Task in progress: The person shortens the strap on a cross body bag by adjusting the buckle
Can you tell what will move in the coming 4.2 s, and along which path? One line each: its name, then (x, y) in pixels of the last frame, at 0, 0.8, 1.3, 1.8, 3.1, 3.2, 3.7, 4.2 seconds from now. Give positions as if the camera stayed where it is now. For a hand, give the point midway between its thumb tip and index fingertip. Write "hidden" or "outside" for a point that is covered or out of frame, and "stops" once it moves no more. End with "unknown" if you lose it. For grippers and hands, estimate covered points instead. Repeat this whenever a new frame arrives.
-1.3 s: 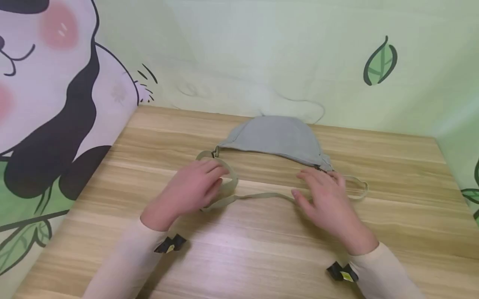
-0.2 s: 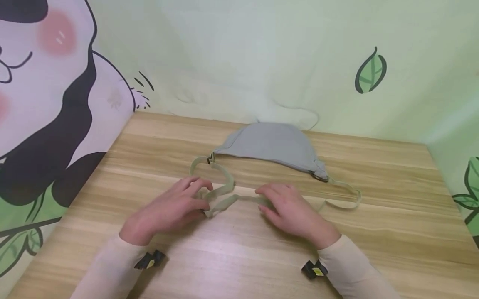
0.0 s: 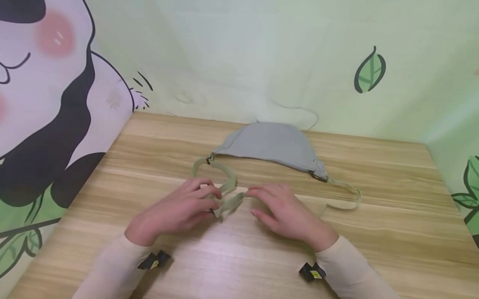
left hand: (214, 209) (242, 208) (244, 206) (248, 204) stops
right hand: (246, 199) (246, 210) (253, 207) (251, 204) (256, 211) stops

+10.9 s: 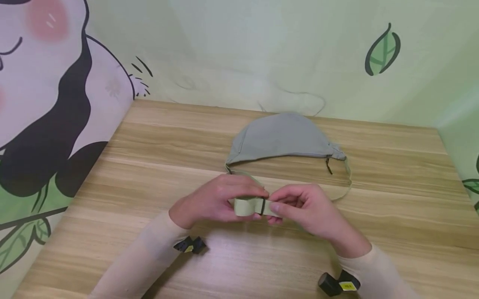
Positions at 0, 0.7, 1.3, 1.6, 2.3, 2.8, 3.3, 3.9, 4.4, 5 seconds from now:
left hand: (260, 203) (258, 204) (257, 204) (256, 202) (261, 205) (264, 205) (264, 205) (258, 196) (256, 194) (254, 193)
right hand: (265, 202) (276, 208) (274, 204) (282, 209) (276, 207) (270, 207) (268, 206) (275, 204) (280, 204) (282, 201)

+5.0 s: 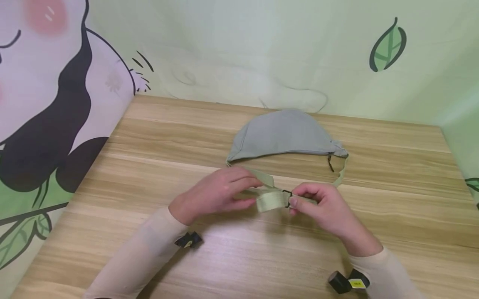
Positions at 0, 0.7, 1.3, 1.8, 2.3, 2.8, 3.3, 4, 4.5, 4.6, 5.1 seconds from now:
left hand: (255, 190) (260, 189) (257, 190) (257, 188) (251, 190) (233, 180) (213, 172) (227, 178) (266, 192) (264, 191) (261, 194)
right hand: (283, 198) (278, 194) (272, 194) (276, 193) (274, 198) (291, 193) (302, 190) (288, 190) (271, 191) (271, 191) (286, 194)

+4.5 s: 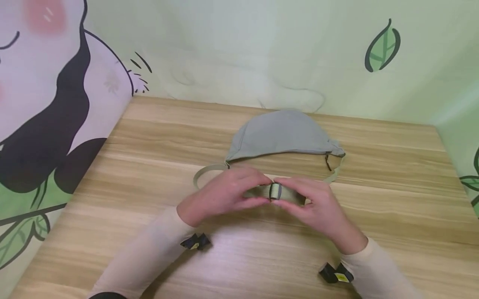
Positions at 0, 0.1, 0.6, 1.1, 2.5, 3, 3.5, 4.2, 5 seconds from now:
right hand: (269, 190) (269, 189) (285, 193) (282, 192) (276, 189) (269, 191) (266, 191) (275, 192) (269, 194)

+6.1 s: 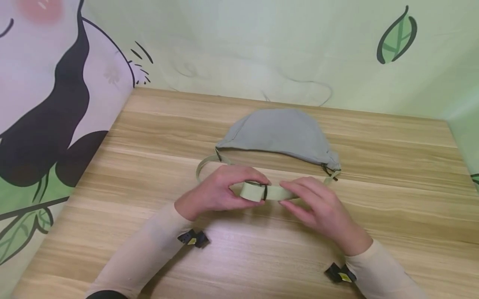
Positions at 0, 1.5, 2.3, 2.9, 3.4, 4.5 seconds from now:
left hand: (261, 191) (265, 192) (265, 194) (259, 191) (259, 190) (229, 180)

